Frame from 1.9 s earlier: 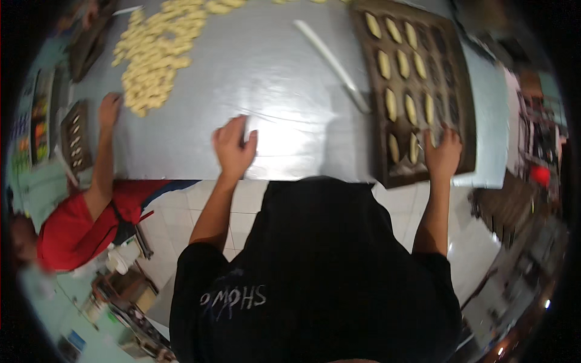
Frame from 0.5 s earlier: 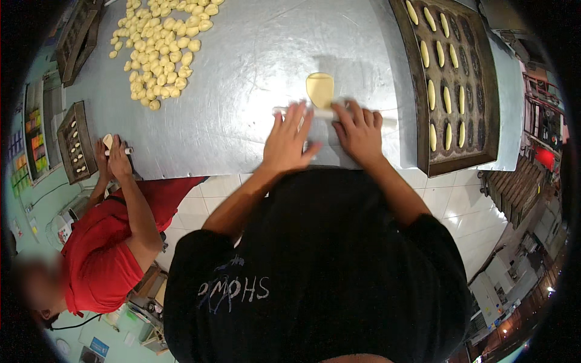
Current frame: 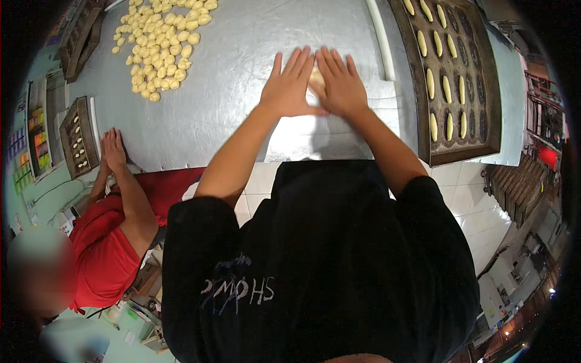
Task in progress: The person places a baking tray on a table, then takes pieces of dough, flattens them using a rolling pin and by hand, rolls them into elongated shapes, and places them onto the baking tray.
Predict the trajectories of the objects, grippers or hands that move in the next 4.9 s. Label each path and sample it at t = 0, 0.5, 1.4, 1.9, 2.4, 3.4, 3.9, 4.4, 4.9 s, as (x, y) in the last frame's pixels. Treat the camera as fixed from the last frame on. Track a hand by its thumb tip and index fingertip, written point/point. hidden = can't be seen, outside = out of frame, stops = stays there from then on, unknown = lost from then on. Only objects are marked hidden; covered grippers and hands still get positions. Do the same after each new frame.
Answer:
white rolling pin: (381, 34) (381, 34) (381, 34) (381, 34) (382, 25) (336, 73) (359, 66) (380, 22) (380, 22)
yellow dough piece: (316, 79) (325, 77) (344, 74) (474, 84) (472, 90) stops
yellow dough piece: hidden hidden hidden hidden (200, 3) (343, 85) (347, 110) (347, 110) (343, 97)
left hand: (324, 113)/(310, 56) (303, 133)/(282, 99) (323, 123)/(300, 91) (323, 113)/(310, 87) (208, 17)/(202, 10) (320, 63)/(299, 37) (335, 128)/(313, 80) (322, 150)/(317, 115) (304, 133)/(285, 103)
right hand: (315, 83)/(319, 55) (283, 82)/(293, 51) (366, 76)/(367, 70) (478, 91)/(486, 87) (392, 61)/(398, 34) (340, 54)/(360, 27) (364, 96)/(363, 77) (330, 136)/(337, 103) (304, 123)/(308, 90)

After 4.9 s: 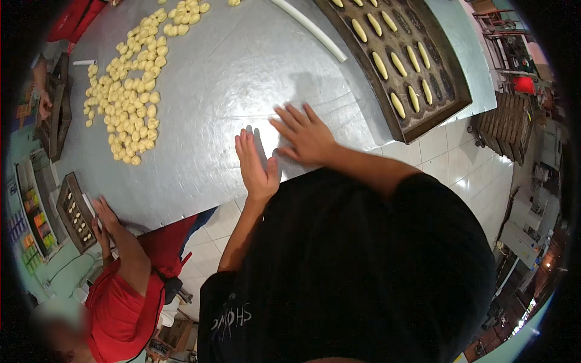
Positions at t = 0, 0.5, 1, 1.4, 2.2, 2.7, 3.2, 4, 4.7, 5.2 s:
white rolling pin: (310, 25) (310, 25) (310, 25) (313, 11) (301, 83) (294, 86) (319, 56) (314, 18) stops
yellow dough piece: (295, 111) (298, 105) (411, 19) stops
yellow dough piece: hidden hidden hidden hidden (295, 102) (287, 91) (291, 104) (293, 113) (295, 121) outside
left hand: (276, 155)/(251, 132) (285, 144)/(261, 121) (291, 136)/(270, 115) (266, 45)/(257, 34) (300, 132)/(302, 113) (270, 87)/(249, 66) (305, 135)/(273, 93) (286, 155)/(264, 131) (288, 144)/(264, 122) (302, 128)/(281, 107)
right hand: (276, 144)/(270, 113) (306, 108)/(298, 99) (426, 28)/(428, 24) (343, 27)/(337, 8) (337, 102)/(334, 89) (286, 69)/(297, 34) (310, 102)/(302, 84) (287, 147)/(278, 117) (308, 118)/(304, 111) (420, 2)/(423, 0)

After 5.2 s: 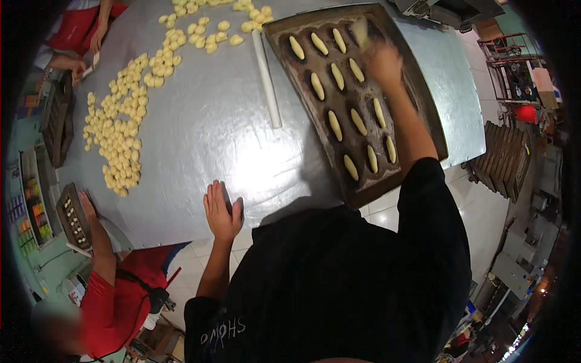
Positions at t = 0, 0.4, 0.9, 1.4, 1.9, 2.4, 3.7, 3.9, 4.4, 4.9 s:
white rolling pin: (267, 78) (267, 78) (267, 78) (267, 78) (267, 78) (263, 98) (250, 110) stops
yellow dough piece: hidden hidden hidden hidden (201, 48) (206, 130) (229, 192) (227, 190) (322, 165) (403, 146)
left hand: (237, 203)/(219, 186) (239, 196)/(223, 179) (240, 198)/(224, 182) (236, 200)/(220, 184) (212, 69)/(201, 57) (206, 137)/(202, 121) (243, 213)/(210, 175) (244, 215)/(218, 177) (222, 233)/(201, 212) (226, 230)/(200, 209)
right hand: (369, 50)/(376, 45) (375, 65)/(380, 60) (368, 63)/(376, 58) (349, 33)/(357, 29) (247, 122)/(243, 103) (265, 131)/(271, 112) (238, 185)/(229, 169) (220, 198)/(218, 170) (224, 220)/(220, 191) (226, 194)/(221, 178)

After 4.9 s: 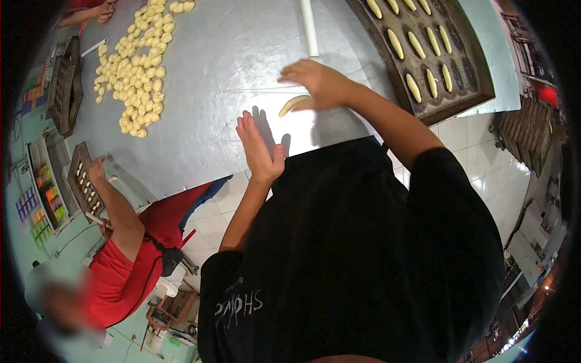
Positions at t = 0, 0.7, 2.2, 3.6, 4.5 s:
white rolling pin: (308, 20) (308, 20) (338, 46) (321, 5) (321, 5)
yellow dough piece: hidden hidden (242, 1) (274, 74) (276, 93)
left hand: (281, 141)/(248, 116) (295, 128)/(272, 104) (243, 6)/outside (297, 104)/(262, 61) (279, 135)/(249, 111)
right hand: (283, 95)/(276, 79) (467, 86)/(470, 81) (346, 61)/(344, 53) (272, 83)/(271, 54) (237, 74)/(235, 55)

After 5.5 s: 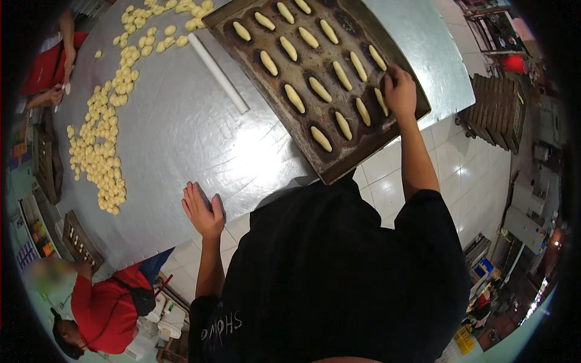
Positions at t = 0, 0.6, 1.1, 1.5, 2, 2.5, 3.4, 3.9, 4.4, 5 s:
white rolling pin: (219, 73) (205, 60) (236, 127) (203, 197) (192, 189) (179, 134) (179, 134) (179, 134) (179, 134) (184, 98)
yellow dough piece: hidden hidden hidden (194, 177) (190, 174) (191, 181) (193, 194) (183, 142) (351, 15) (355, 21)
left hand: (214, 196)/(194, 183) (171, 57)/(169, 46) (174, 129)/(174, 116) (202, 203)/(194, 189) (206, 196)/(183, 176) (215, 199)/(187, 168) (194, 219)/(168, 204) (201, 205)/(177, 193) (207, 195)/(186, 184) (119, 100)/(116, 97)
right hand: (385, 73)/(390, 64) (223, 105)/(214, 92) (246, 159)/(248, 145) (230, 184)/(221, 171) (213, 175)/(204, 153) (201, 184)/(193, 163) (160, 176)/(157, 155) (201, 136)/(197, 131) (349, 25)/(353, 18) (226, 130)/(209, 112)

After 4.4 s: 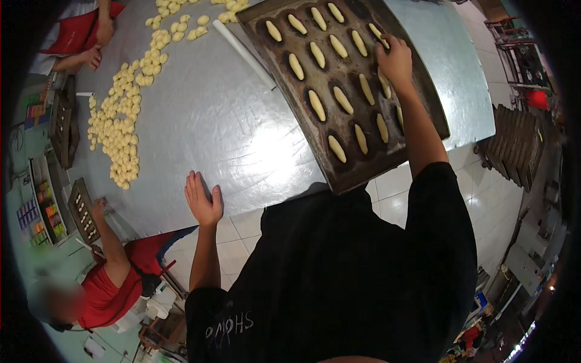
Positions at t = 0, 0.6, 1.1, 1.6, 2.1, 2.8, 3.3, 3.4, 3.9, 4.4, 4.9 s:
white rolling pin: (245, 54) (227, 91) (240, 135) (203, 152) (219, 143) (210, 148) (218, 191) (217, 183) (209, 181) (221, 148) (221, 148)
yellow dough piece: hidden (138, 81) (185, 150) (195, 180) (173, 179) (187, 172) (206, 175) (210, 173) (205, 172) (210, 180) hidden
yellow dough piece: hidden (152, 76) (208, 150) (221, 176) (255, 122) stops
left hand: (217, 190)/(199, 176) (147, 85)/(144, 81) (176, 148)/(176, 140) (194, 179)/(195, 169) (168, 179)/(172, 170) (193, 186)/(181, 170) (210, 198)/(204, 186) (208, 193)/(203, 179) (211, 183)/(193, 162) (227, 187)/(198, 155) (204, 210)/(182, 194)
right hand: (376, 46)/(381, 39) (245, 131)/(231, 111) (248, 166)/(254, 148) (202, 192)/(195, 181) (231, 171)/(225, 146) (227, 172)/(217, 151) (243, 188)/(236, 176) (238, 185)/(231, 169) (221, 168)/(218, 143) (208, 170)/(201, 152) (197, 188)/(190, 163)

